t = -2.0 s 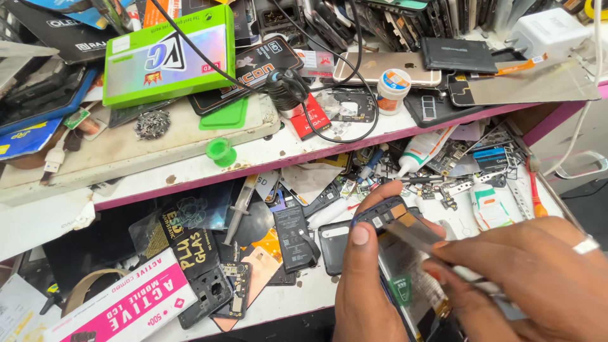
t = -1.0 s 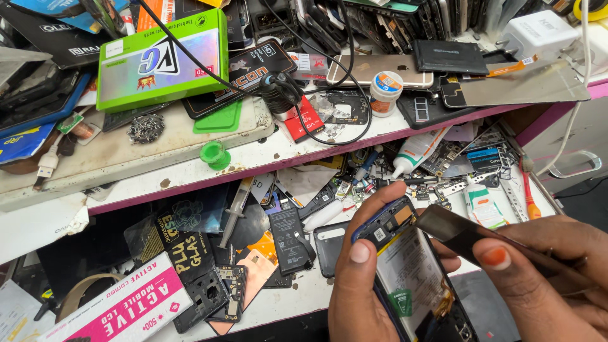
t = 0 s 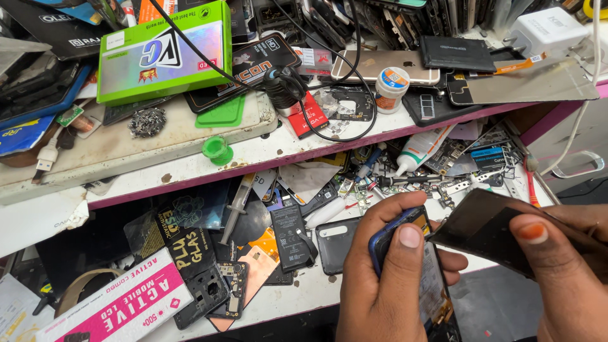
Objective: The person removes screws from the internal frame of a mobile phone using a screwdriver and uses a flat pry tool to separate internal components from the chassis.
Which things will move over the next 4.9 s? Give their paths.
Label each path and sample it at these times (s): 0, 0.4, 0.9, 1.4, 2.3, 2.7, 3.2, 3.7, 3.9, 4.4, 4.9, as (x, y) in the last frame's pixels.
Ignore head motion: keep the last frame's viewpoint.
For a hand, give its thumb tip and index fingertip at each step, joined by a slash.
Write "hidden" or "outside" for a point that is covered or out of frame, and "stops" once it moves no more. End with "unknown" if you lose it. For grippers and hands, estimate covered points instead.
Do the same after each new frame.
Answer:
opened blue smartphone: (425, 277) (408, 272) (414, 278) (408, 276) (424, 283) (426, 288) (424, 289) (415, 288) (417, 289) (427, 292) (413, 284)
flat metal pry card with black grip: (494, 233) (576, 215) (599, 228) (558, 213) hidden hidden hidden hidden hidden hidden hidden
silver precision screwdriver: hidden (574, 285) (568, 285) (492, 250) (386, 200) stops
metal tweezers: hidden hidden hidden hidden (500, 259) (512, 256) (517, 256) (501, 262) (502, 252) (508, 247) (485, 254)
left hand: (404, 226)/(416, 204) (371, 214)/(390, 190) (407, 237)/(418, 197) (404, 240)/(406, 192) (445, 259)/(439, 210) (456, 266)/(453, 217) (448, 263)/(449, 220) (431, 255)/(420, 236) (438, 260)/(424, 235) (435, 268)/(418, 241) (404, 252)/(403, 239)
right hand: (524, 219)/(533, 211) (584, 200)/(558, 203) outside/(588, 215) outside/(600, 212) (467, 278)/(457, 233) (468, 276)/(459, 248) (480, 262)/(467, 243) (458, 272)/(447, 247) (463, 268)/(457, 251) (464, 268)/(465, 252) (474, 270)/(452, 230)

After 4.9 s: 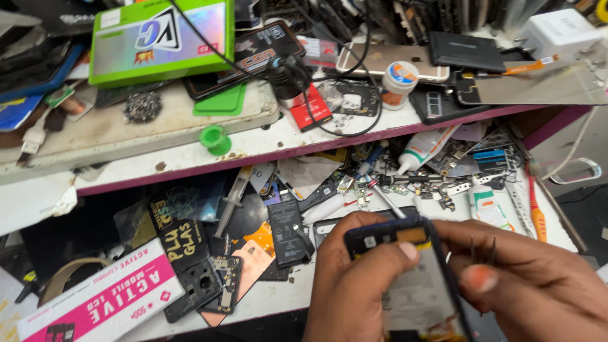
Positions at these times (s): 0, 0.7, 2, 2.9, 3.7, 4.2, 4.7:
opened blue smartphone: (413, 285) (405, 283) (389, 275) (388, 273) (391, 278) (396, 280) (388, 276)
metal tweezers: (483, 255) (540, 233) (449, 268) (441, 266) (476, 282) (478, 280) (552, 214)
left hand: (406, 252)/(403, 238) (399, 267)/(401, 213) (404, 258)/(398, 223) (408, 253)/(397, 226) (409, 254)/(391, 227) (372, 246)/(386, 222) (381, 241)/(382, 218)
right hand: (471, 271)/(449, 230) (487, 228)/(501, 181) (468, 243)/(481, 202) (465, 249)/(477, 215) (462, 252)/(474, 226) (446, 263)/(451, 237) (530, 224)/(537, 205)

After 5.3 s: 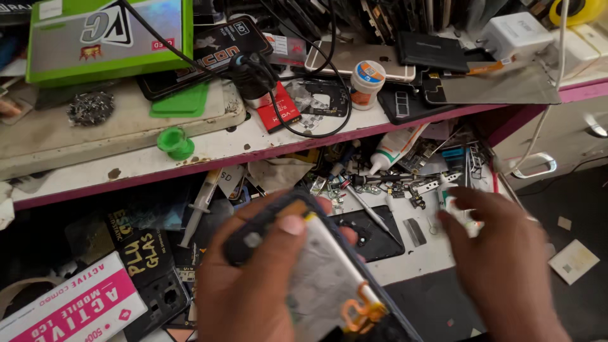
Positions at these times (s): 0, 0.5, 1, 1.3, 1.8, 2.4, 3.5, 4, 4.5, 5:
opened blue smartphone: (323, 276) (223, 279) (230, 260) (231, 262) (236, 259) (370, 278) (371, 280) (370, 280) (367, 277) (362, 277)
silver precision screwdriver: (372, 214) (363, 213) (381, 241) (371, 244) (374, 241) (453, 237) (455, 231) (430, 246) (443, 256) (454, 239)
metal tweezers: (485, 194) (457, 180) stops
left hand: (293, 226)/(292, 201) (162, 212)/(180, 192) (172, 195)/(194, 187) (174, 197)/(196, 190) (187, 197)/(204, 188) (368, 241)/(366, 222) (378, 247)/(371, 229) (378, 246)/(369, 225) (370, 240)/(361, 221) (367, 241)/(358, 221)
right hand: (440, 215)/(451, 192) (392, 229)/(389, 200) (377, 249)/(380, 235) (368, 251)/(371, 238) (372, 244)/(376, 230) (474, 235)/(502, 205) (458, 228)/(458, 227) (427, 213)/(429, 196) (450, 238)/(469, 222) (451, 222)/(460, 222)

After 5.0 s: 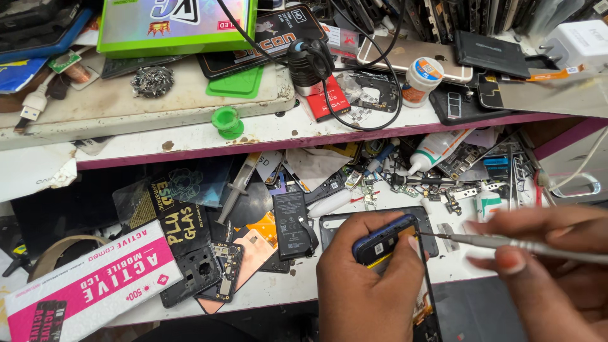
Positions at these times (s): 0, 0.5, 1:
right hand: (504, 233)/(509, 235) (500, 234)/(514, 232) (480, 233)/(521, 223)

